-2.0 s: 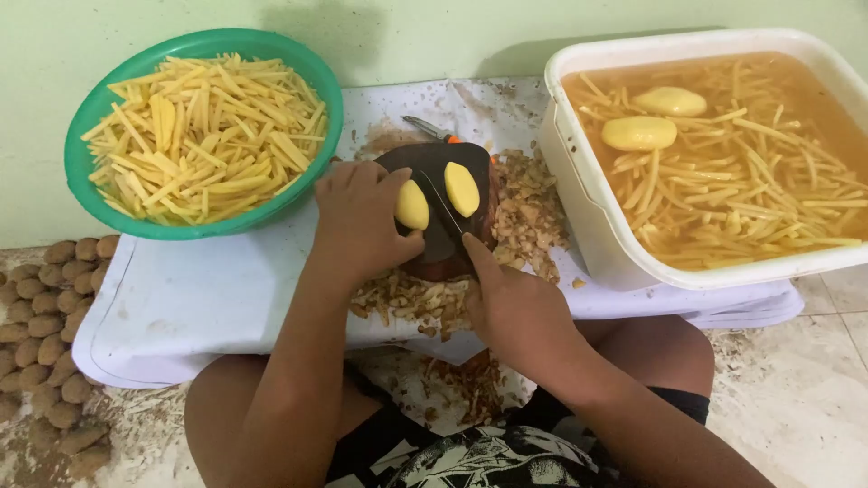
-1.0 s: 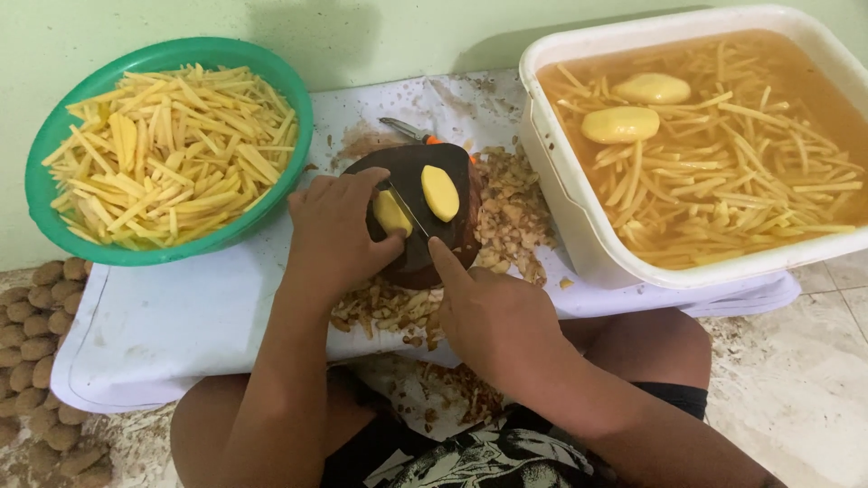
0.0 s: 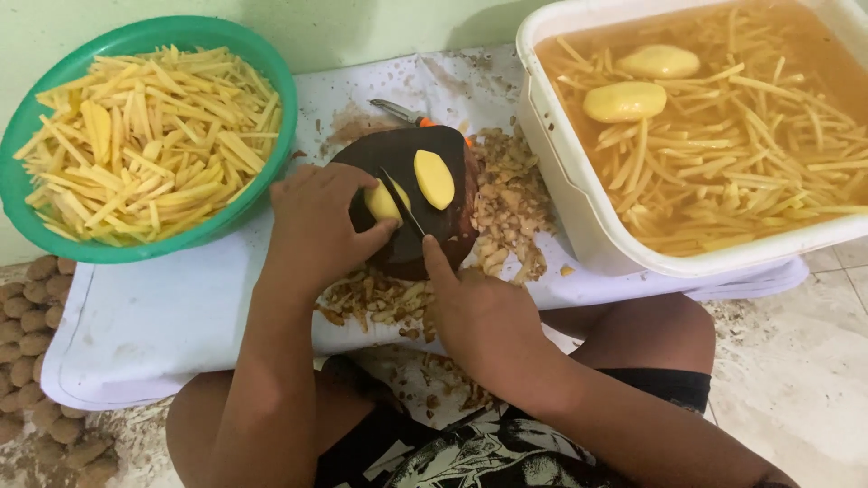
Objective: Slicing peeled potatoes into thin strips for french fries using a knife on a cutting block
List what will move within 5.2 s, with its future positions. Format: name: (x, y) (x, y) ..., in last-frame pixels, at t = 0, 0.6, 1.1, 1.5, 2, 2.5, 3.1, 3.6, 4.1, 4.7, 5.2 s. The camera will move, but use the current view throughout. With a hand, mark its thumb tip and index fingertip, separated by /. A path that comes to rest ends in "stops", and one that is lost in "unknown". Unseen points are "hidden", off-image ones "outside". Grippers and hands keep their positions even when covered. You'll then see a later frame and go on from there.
black-handled kitchen knife: (412, 217) (408, 217) (402, 220) (404, 219) (401, 220) (403, 234) (409, 220) (398, 225) (399, 229) (408, 233) (417, 235)
left hand: (390, 222)/(374, 183) (386, 226)/(369, 163) (380, 228)/(369, 161) (380, 229)/(368, 163) (380, 229)/(370, 165) (375, 231)/(371, 186) (379, 232)/(368, 188) (378, 230)/(359, 182) (366, 232)/(368, 172) (380, 229)/(375, 184) (383, 232)/(385, 195)
right hand: (447, 293)/(432, 237) (452, 287)/(432, 237) (437, 304)/(428, 237) (439, 301)/(430, 230) (434, 306)/(426, 234) (431, 316)/(422, 247) (437, 311)/(435, 236) (435, 311)/(422, 237) (432, 313)/(422, 238) (443, 298)/(433, 244) (461, 280)/(443, 235)

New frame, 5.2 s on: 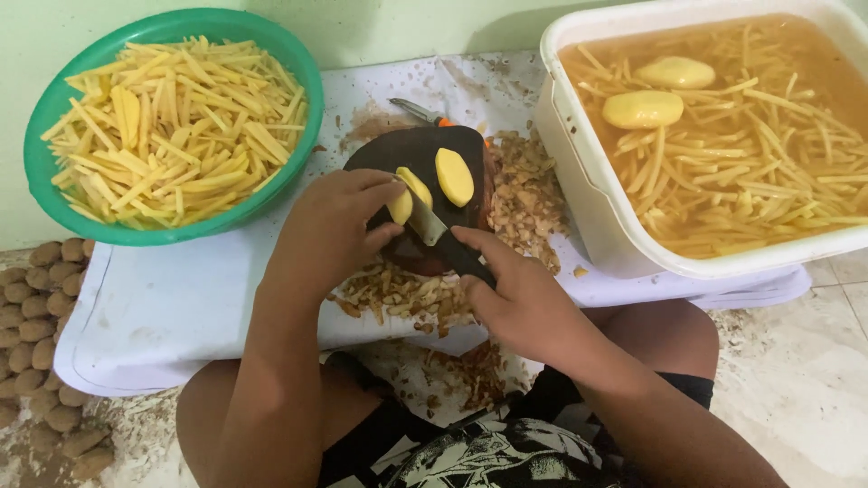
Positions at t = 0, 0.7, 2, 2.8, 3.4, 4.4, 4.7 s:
black-handled kitchen knife: (434, 230) (433, 231) (416, 226) (410, 237) (410, 227) (405, 235) (404, 238)
peeled potato half: (399, 203) (378, 208) (387, 211) (382, 214) stops
left hand: (399, 228)/(403, 192) (378, 200)/(387, 196) (385, 229)/(379, 199) (385, 226)/(386, 186) (384, 230)/(378, 174) (381, 231)/(377, 186) (380, 232)/(378, 187)
right hand: (477, 275)/(459, 232) (475, 289)/(464, 239) (456, 293)/(438, 241) (448, 308)/(426, 250) (446, 297)/(430, 240) (438, 307)/(427, 249) (440, 305)/(429, 249)

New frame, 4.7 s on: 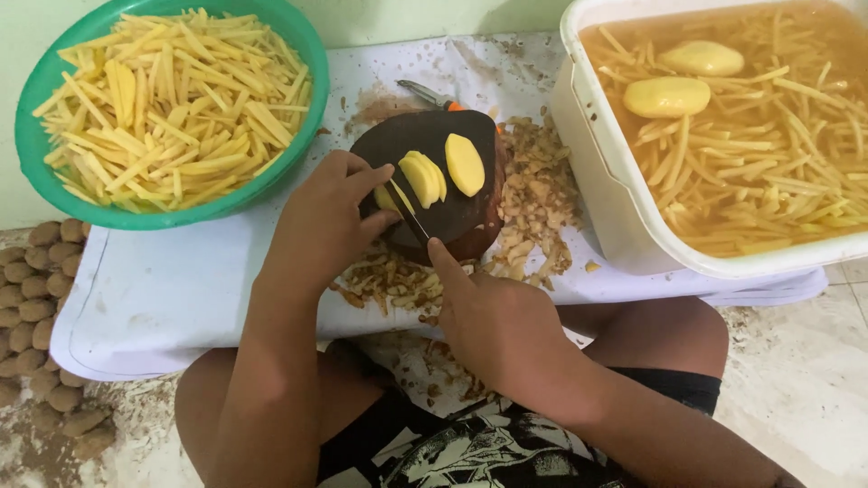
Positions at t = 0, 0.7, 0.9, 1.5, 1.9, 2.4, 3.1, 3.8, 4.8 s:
black-handled kitchen knife: (416, 226) (424, 209) (422, 211) (415, 222) (415, 228) (418, 215) (425, 223) stops
left hand: (390, 220)/(388, 171) (384, 206)/(382, 165) (384, 210)/(384, 166) (377, 206)/(385, 171) (380, 200)/(385, 172) (383, 204)/(383, 192) stops
right hand: (453, 298)/(442, 239) (453, 283)/(441, 224) (456, 284)/(440, 226) (450, 292)/(432, 238) (453, 295)/(441, 238) (457, 282)/(446, 227) (463, 288)/(447, 233) (466, 291)/(448, 229) (473, 287)/(461, 233)

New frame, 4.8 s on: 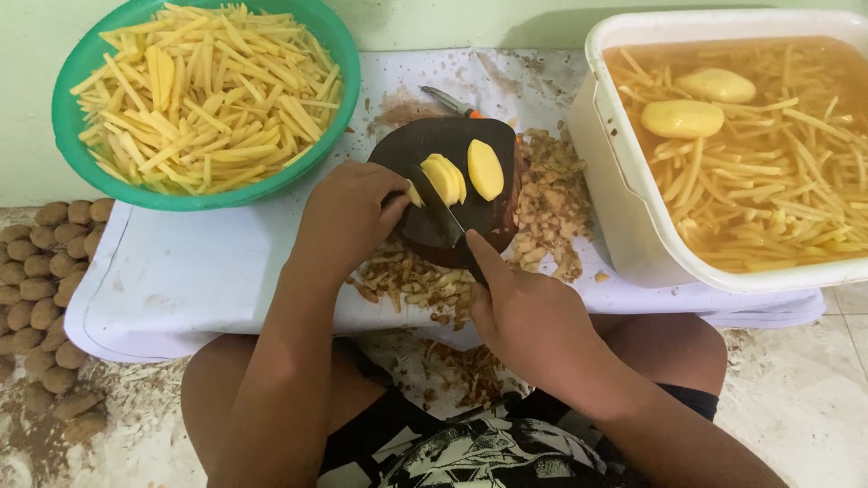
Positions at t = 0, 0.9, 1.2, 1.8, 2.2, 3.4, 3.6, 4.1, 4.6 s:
black-handled kitchen knife: (448, 224) (448, 231) (447, 225) (443, 225) (445, 231) (472, 243) (497, 225) (508, 222) (508, 220)
peeled potato half: (412, 194) (409, 200) (410, 199) (410, 198) (410, 198) (416, 191) (425, 194) (432, 203) (434, 205)
left hand: (403, 200)/(404, 189) (409, 202)/(408, 193) (407, 204)/(407, 189) (404, 203)/(404, 197) (405, 200)/(403, 195) (409, 197)/(419, 170) (407, 198)/(421, 176) (414, 202)/(429, 191) (419, 188)/(423, 179)
right hand: (485, 286)/(475, 234) (492, 287)/(477, 238) (486, 287)/(475, 234) (475, 290)/(471, 234) (481, 297)/(472, 242) (524, 321)/(513, 257) (552, 307)/(545, 247) (566, 307)/(552, 242) (564, 306)/(550, 241)

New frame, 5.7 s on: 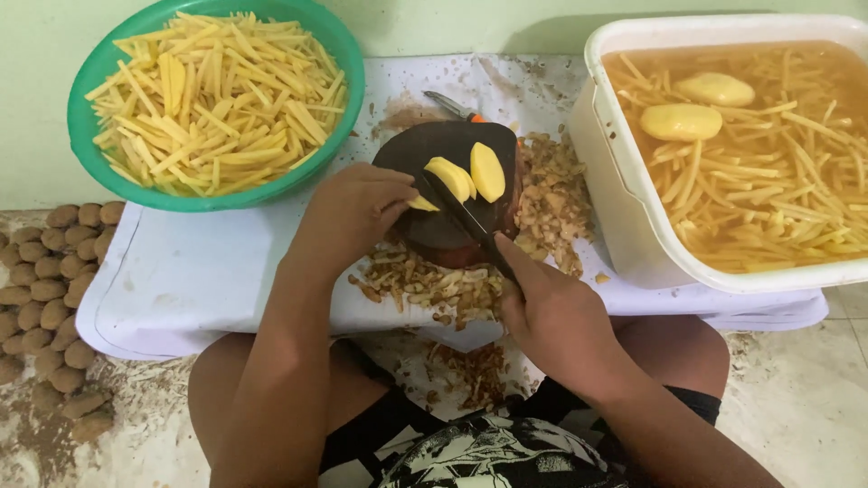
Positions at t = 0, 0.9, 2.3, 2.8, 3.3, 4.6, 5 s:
black-handled kitchen knife: (472, 228) (462, 230) (458, 229) (448, 222) (445, 222) (433, 223) (431, 226)
peeled potato half: (422, 203) (407, 195) (409, 196) (401, 195) (388, 179) (398, 202) (400, 203)
left hand: (407, 195)/(410, 190) (416, 212)/(396, 179) (418, 204)/(411, 186) (406, 205)/(394, 188) (379, 198)/(375, 185) (388, 202)/(388, 192) (391, 204)/(388, 193)
right hand: (516, 289)/(502, 237) (508, 297)/(495, 243) (491, 288)/(481, 236) (483, 285)/(470, 236) (486, 286)/(468, 238) (468, 283)/(454, 234) (464, 287)/(450, 236)

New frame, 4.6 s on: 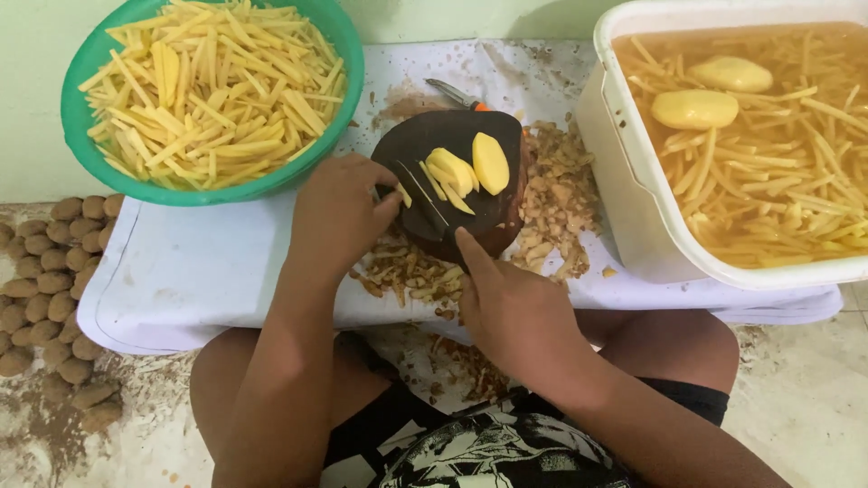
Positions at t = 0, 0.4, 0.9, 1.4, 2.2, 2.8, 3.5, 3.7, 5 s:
black-handled kitchen knife: (439, 217) (437, 219) (436, 218) (443, 217) (513, 192) (525, 181) (501, 200) (449, 224) (455, 227)
peeled potato half: (403, 194) (405, 195) (406, 196) (404, 190) hidden hidden hidden (396, 160) (420, 199)
left hand: (393, 195)/(393, 184) (396, 197)/(393, 185) (398, 198)/(393, 184) (397, 200)/(390, 176) (447, 204)/(462, 189) (458, 216)/(467, 207) (419, 159)/(427, 151) (388, 159)/(400, 153) (420, 217)/(417, 173)
right hand: (475, 279)/(461, 228) (471, 282)/(457, 230) (470, 280)/(457, 230) (484, 275)/(477, 226) (557, 270)/(558, 213) (571, 263)/(568, 207) (543, 279)/(539, 216) (494, 285)/(485, 236) (494, 278)/(477, 233)

